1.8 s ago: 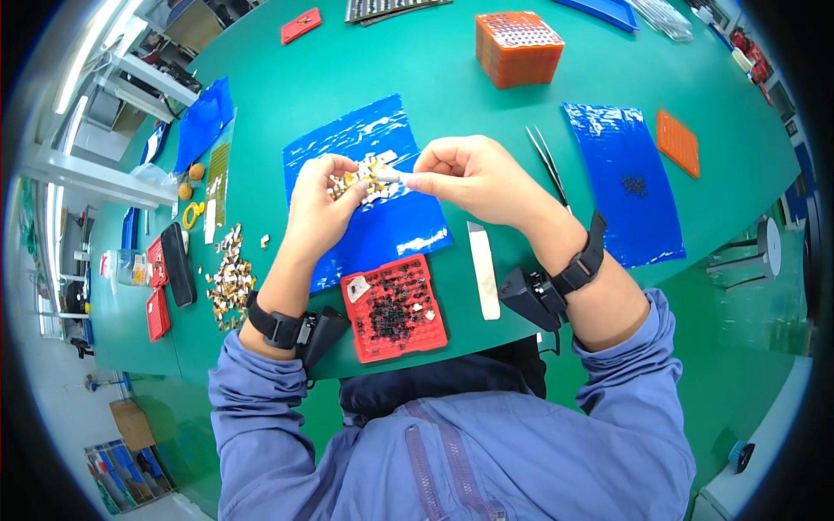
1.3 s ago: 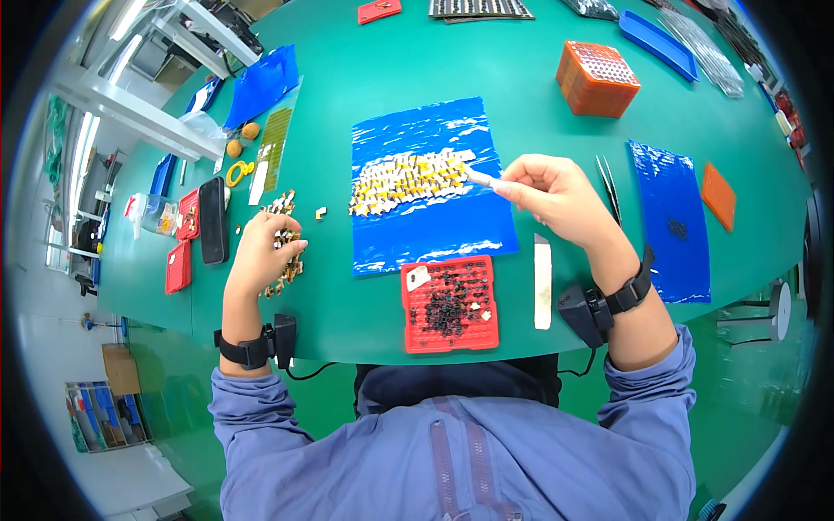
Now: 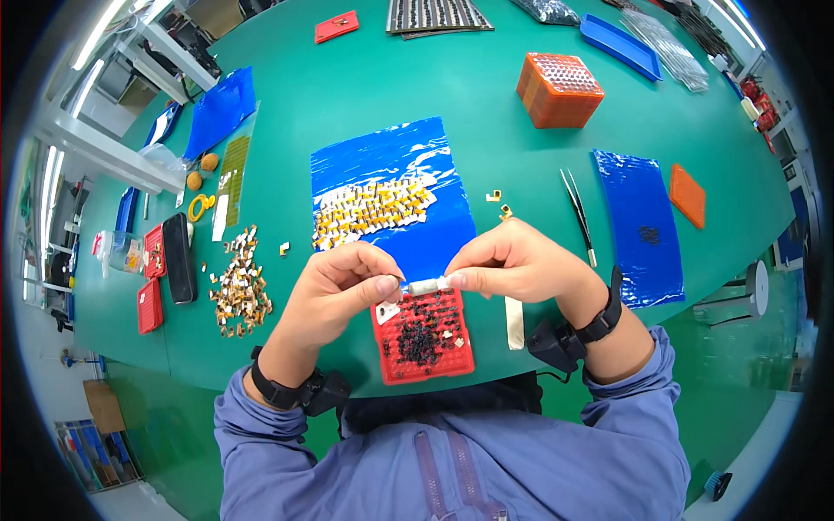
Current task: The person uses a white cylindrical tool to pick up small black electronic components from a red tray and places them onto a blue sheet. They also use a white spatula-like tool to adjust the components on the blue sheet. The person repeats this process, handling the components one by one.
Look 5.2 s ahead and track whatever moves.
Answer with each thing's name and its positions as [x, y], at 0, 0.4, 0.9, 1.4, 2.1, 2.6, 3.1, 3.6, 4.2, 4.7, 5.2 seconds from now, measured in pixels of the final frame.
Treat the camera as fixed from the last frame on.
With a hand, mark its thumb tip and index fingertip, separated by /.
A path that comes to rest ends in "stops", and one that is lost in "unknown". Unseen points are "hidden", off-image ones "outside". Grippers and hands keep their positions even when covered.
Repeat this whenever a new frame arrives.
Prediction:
white cylindrical tool: [439, 284] [437, 281] [441, 291] [443, 290] [442, 291] [444, 295] [444, 298] [446, 295] [446, 296] stops
small yellow and black flex component: [401, 288] [404, 286] [405, 307] [406, 302] [406, 302] [408, 303] [411, 308] [412, 308] [408, 307] [408, 311] [411, 316]
left hand: [387, 284]/[393, 279] [392, 286]/[395, 280] [398, 307]/[402, 283] [397, 302]/[396, 290] [397, 303]/[391, 292] [399, 304]/[395, 295] [400, 308]/[394, 300] [400, 307]/[395, 301] [399, 305]/[393, 297] [399, 311]/[392, 299] [403, 318]/[396, 304]
right hand: [453, 282]/[450, 288] [449, 280]/[446, 286] [452, 298]/[450, 285] [455, 297]/[455, 290] [446, 296]/[453, 286] [454, 298]/[461, 298] [459, 296]/[463, 295] [455, 292]/[463, 297] [458, 287]/[461, 294] [458, 300]/[456, 294] [459, 299]/[457, 300]

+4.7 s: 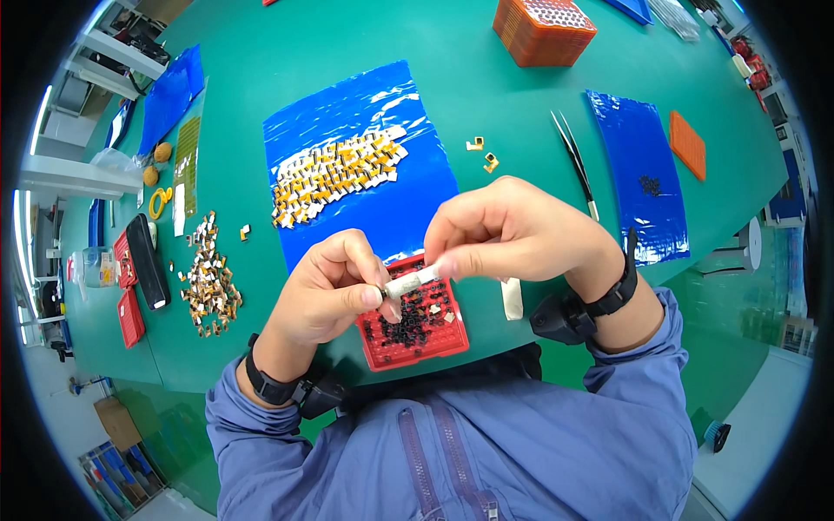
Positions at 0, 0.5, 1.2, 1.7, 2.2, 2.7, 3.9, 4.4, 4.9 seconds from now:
white cylindrical tool: [427, 275] [433, 276] [434, 237] [429, 201] [428, 195] [436, 167] [542, 227] [529, 241] [504, 293]
flat blade with white taped handle: [511, 290] [511, 290] [511, 290] [511, 290] [511, 290] [511, 290] [528, 253] [450, 221] [413, 294]
small yellow and black flex component: [384, 293] [388, 299] [398, 315] [400, 316] [405, 318] [409, 320] [414, 352] [379, 312] [357, 299]
left hand: [374, 295]/[364, 281] [380, 303]/[369, 285] [390, 313]/[375, 297] [388, 318]/[389, 317] [389, 333]/[395, 322] [388, 342]/[397, 329] [394, 366]/[407, 361] [361, 331]/[364, 326] [350, 315]/[353, 308]
right hand: [442, 275]/[440, 266] [444, 274]/[441, 273] [448, 244]/[448, 234] [443, 208]/[444, 205] [440, 203]/[447, 199] [447, 181]/[437, 181] [543, 250]/[549, 234] [467, 238]/[424, 201] [442, 308]/[410, 283]

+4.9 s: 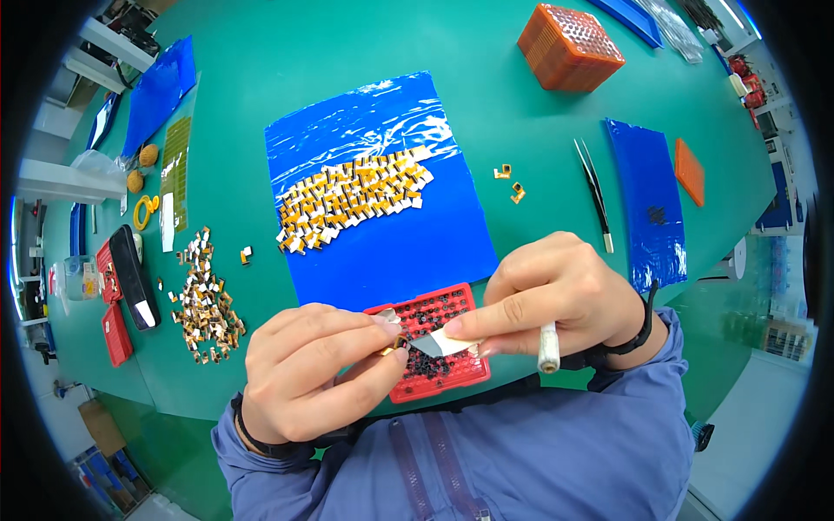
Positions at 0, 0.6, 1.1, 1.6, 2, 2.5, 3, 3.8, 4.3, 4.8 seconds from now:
white cylindrical tool: [549, 339] [540, 344] [539, 360] [542, 368] [543, 371] [542, 373] [549, 366] [569, 351] [551, 370] [543, 371]
flat blade with white taped handle: [456, 339] [452, 341] [460, 341] [468, 342] [471, 344] [472, 345] [479, 336] [468, 372] [461, 387] [456, 387]
small yellow and black flex component: [396, 345] [399, 347] [408, 365] [409, 382] [410, 391] [411, 398] [405, 399] [396, 400] [401, 410] [406, 414]
left hand: [387, 360]/[396, 356] [392, 359]/[402, 357] [390, 381]/[399, 369] [403, 390]/[402, 383] [403, 399]/[397, 388] [402, 402]/[393, 388] [397, 406]/[391, 391] [394, 403]/[381, 395] [390, 406]/[386, 407] [392, 414]/[392, 412]
right hand: [483, 350]/[458, 331] [484, 350]/[460, 333] [494, 357]/[462, 345] [488, 372]/[462, 360] [489, 371]/[463, 365] [492, 364]/[464, 365] [489, 371]/[468, 363] [502, 371]/[486, 358] [498, 388]/[478, 377] [497, 385]/[475, 378]

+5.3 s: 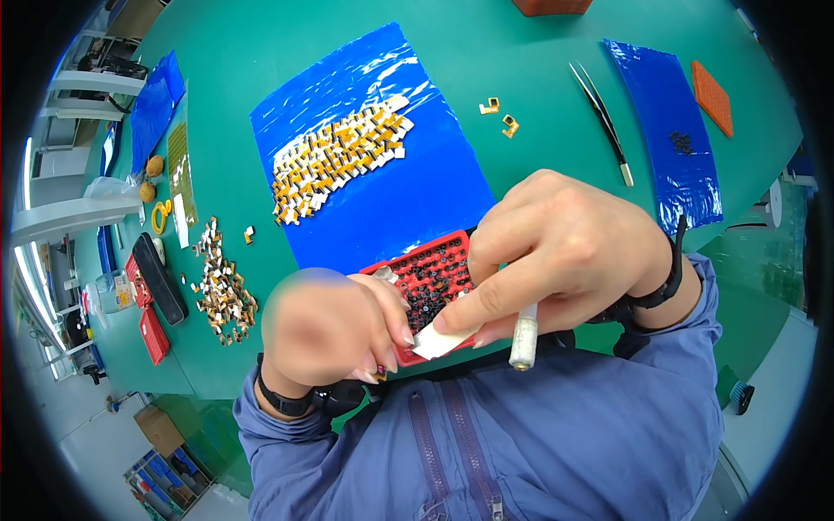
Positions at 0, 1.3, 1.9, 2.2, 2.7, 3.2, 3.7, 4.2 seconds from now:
white cylindrical tool: [526, 326] [534, 307] [534, 311] [529, 311] [524, 306] [523, 276] [542, 94] [549, 58]
flat blade with white taped handle: [448, 339] [446, 327] [445, 329] [447, 327] [447, 319] [448, 288] [509, 83] [537, 87]
small yellow and black flex component: [379, 374] [376, 371] [395, 361] [403, 359] [410, 351] [413, 347] [427, 342] [426, 322]
left hand: [367, 377]/[364, 372] [372, 376]/[359, 365] [386, 373]/[381, 367] [392, 370]/[389, 367] [403, 365]/[399, 361] [409, 360]/[409, 359] [420, 346]/[421, 340] [424, 328]/[420, 319]
right hand: [488, 334]/[458, 327] [489, 327]/[460, 313] [491, 329]/[460, 314] [493, 326]/[462, 314] [489, 321]/[461, 308] [491, 287]/[463, 265] [548, 103]/[532, 87] [535, 60]/[537, 66]

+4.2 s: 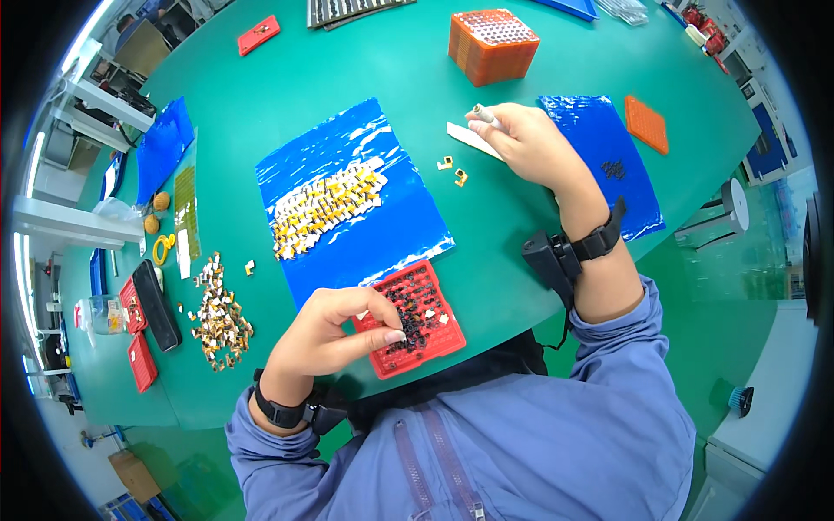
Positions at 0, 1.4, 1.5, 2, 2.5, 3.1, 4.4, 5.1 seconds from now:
white cylindrical tool: [490, 119] [459, 123] [460, 123] [468, 117] [474, 123] [461, 151] [416, 277] [423, 282]
small yellow and black flex component: [399, 331] [367, 191] [369, 191] hidden hidden hidden hidden hidden
left hand: [397, 336]/[394, 328] [372, 197]/[363, 193] [372, 198]/[363, 191] [297, 219]/[291, 199] [231, 307]/[222, 301] [232, 299]/[226, 298] [371, 290]/[371, 283] [380, 300]/[376, 292]
right hand: [478, 122]/[482, 127] [446, 125]/[451, 127] [448, 127]/[452, 128] [451, 121]/[451, 126] [450, 128]/[451, 134] [441, 171]/[430, 155] [431, 273]/[437, 274] [437, 274]/[438, 269]

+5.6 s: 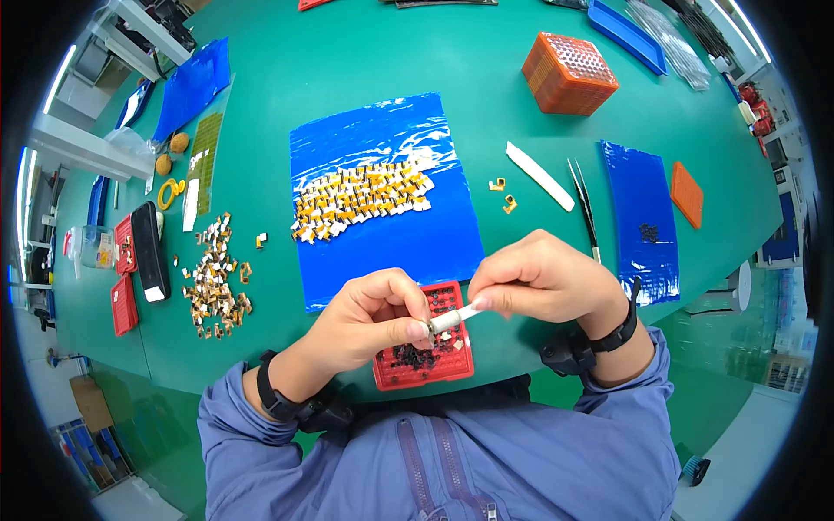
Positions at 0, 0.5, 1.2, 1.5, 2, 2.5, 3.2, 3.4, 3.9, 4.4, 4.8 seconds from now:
white cylindrical tool: [464, 313] [464, 316] [468, 313] [479, 257] [479, 213] [480, 205] [478, 196] [476, 195] [475, 197] [479, 189] [477, 185]
small yellow and black flex component: [429, 328] [425, 331] [434, 333] [422, 333] [431, 353] [431, 345] [442, 382] [440, 385] [437, 381] [427, 258] [421, 190]
left hand: [419, 328]/[413, 319] [418, 333]/[413, 322] [421, 334]/[414, 324] [414, 328]/[405, 318] [416, 355]/[417, 354] [409, 352]/[420, 346] [422, 385]/[432, 399] [423, 388]/[433, 403] [422, 384]/[432, 399] [408, 263]/[405, 253] [422, 197]/[414, 188]
right hand: [478, 308]/[480, 303] [482, 316]/[482, 312] [486, 322]/[486, 304] [489, 263]/[495, 255] [493, 222]/[495, 216] [493, 212]/[496, 209] [489, 204]/[493, 202] [489, 202]/[495, 205] [488, 203]/[494, 204] [489, 199]/[492, 192] [486, 193]/[491, 189]

